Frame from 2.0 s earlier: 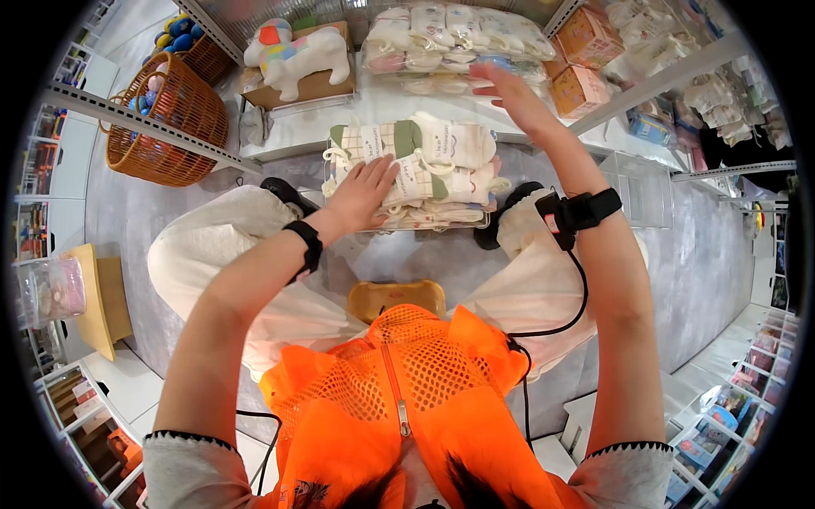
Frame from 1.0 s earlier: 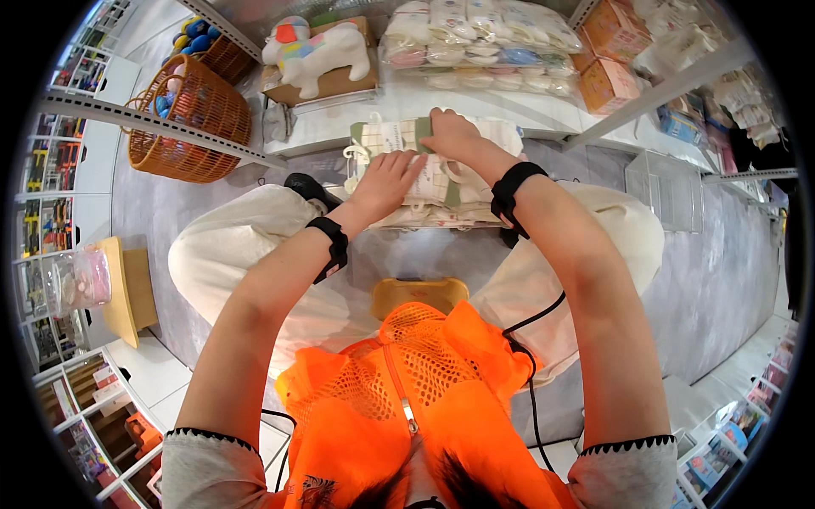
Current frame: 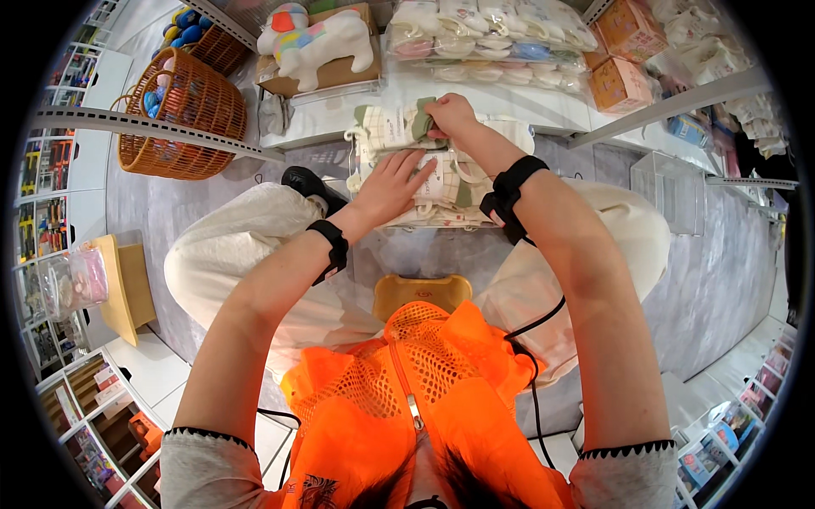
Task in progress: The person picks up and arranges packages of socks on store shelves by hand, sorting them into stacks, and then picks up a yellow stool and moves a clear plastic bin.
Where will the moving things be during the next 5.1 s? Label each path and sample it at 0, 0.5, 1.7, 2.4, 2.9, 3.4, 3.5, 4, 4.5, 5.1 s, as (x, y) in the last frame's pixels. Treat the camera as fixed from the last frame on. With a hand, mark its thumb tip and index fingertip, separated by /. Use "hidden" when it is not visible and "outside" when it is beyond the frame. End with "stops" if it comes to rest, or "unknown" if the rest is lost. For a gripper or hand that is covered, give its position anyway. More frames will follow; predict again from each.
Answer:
green and cream checked sock pack: (397, 126) (399, 123) (404, 128) (404, 119) (415, 133) stops
yellow plastic stool: (422, 293) (422, 293) (422, 293) (422, 293) (422, 293) (422, 293) (422, 293) (422, 293) (422, 293) (562, 371)
left hand: (409, 200)/(434, 160) (410, 198)/(435, 166) (416, 167)/(412, 127) (438, 146)/(431, 106) outside (341, 31)/outside (335, 38)/outside (418, 108)/(430, 82) (412, 188)/(427, 155) (400, 172)/(415, 154)
right hand: (422, 105)/(430, 115) (425, 129)/(421, 109) (430, 148)/(429, 112) (457, 140)/(468, 117) (421, 167)/(406, 161) (664, 262)/(663, 260) (615, 292)/(614, 286) (500, 334)/(496, 333) (526, 314)/(521, 316) (486, 421)/(477, 422)

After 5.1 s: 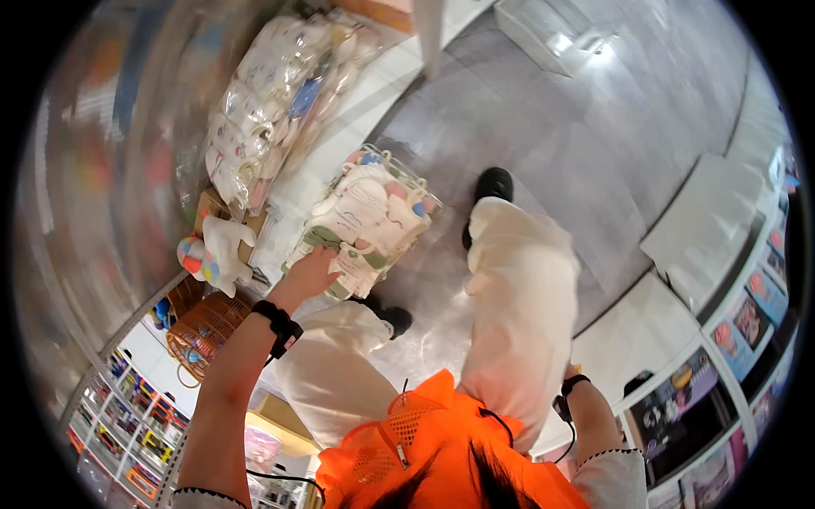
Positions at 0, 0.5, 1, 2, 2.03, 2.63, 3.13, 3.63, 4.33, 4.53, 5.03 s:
yellow plastic stool: (551, 307) (697, 314) hidden (730, 105) (724, 108) (643, 164) (642, 164) (618, 134) stops
left hand: (335, 278)/(332, 255) (296, 377)/(294, 347) (336, 424)/(325, 379) (686, 96)/(656, 74) (676, 91)/(643, 77) (642, 158)/(606, 144) (636, 188)/(609, 161) (621, 49)/(602, 32) (710, 221)/(696, 227) (691, 227)/(682, 231) (729, 160)/(720, 143)
right hand: (555, 331)/(550, 333) (696, 333)/(687, 324) unknown

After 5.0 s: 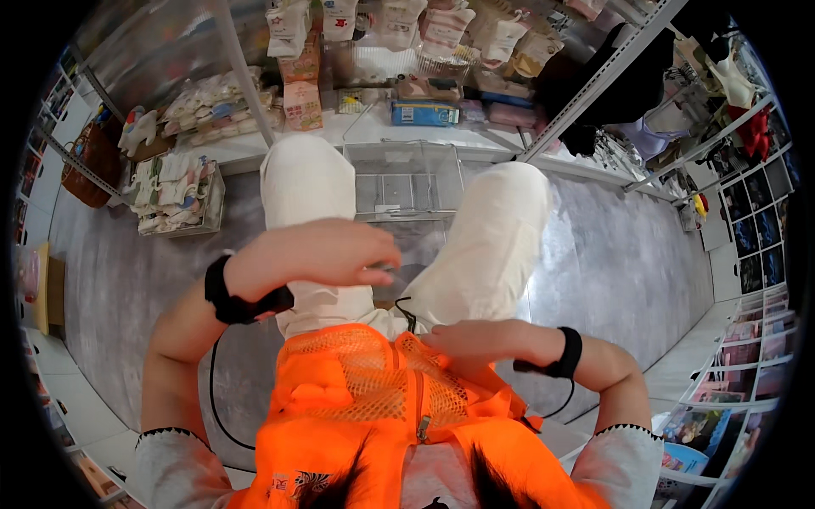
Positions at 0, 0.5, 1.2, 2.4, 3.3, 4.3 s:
left hand: (384, 283)/(391, 267) (369, 113)/(361, 111) (365, 98)/(366, 87) (391, 136)/(389, 131) (379, 116)/(374, 107) (374, 123)/(371, 115)
right hand: (450, 368)/(435, 347) (404, 163)/(408, 164) (394, 205)/(391, 205) (392, 230)/(391, 228) (396, 129)/(396, 129) (439, 126)/(449, 135)

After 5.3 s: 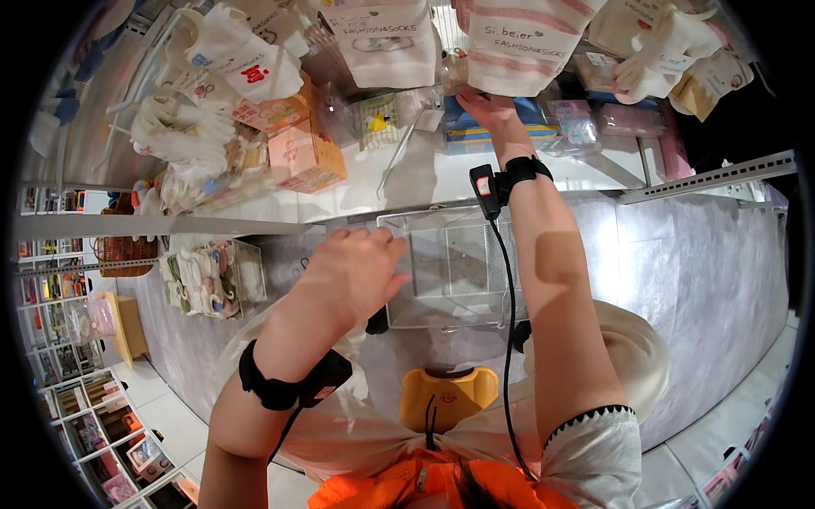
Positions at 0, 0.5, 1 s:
right hand: (496, 73)/(477, 74) (518, 89)/(515, 88) (497, 127)/(512, 134)

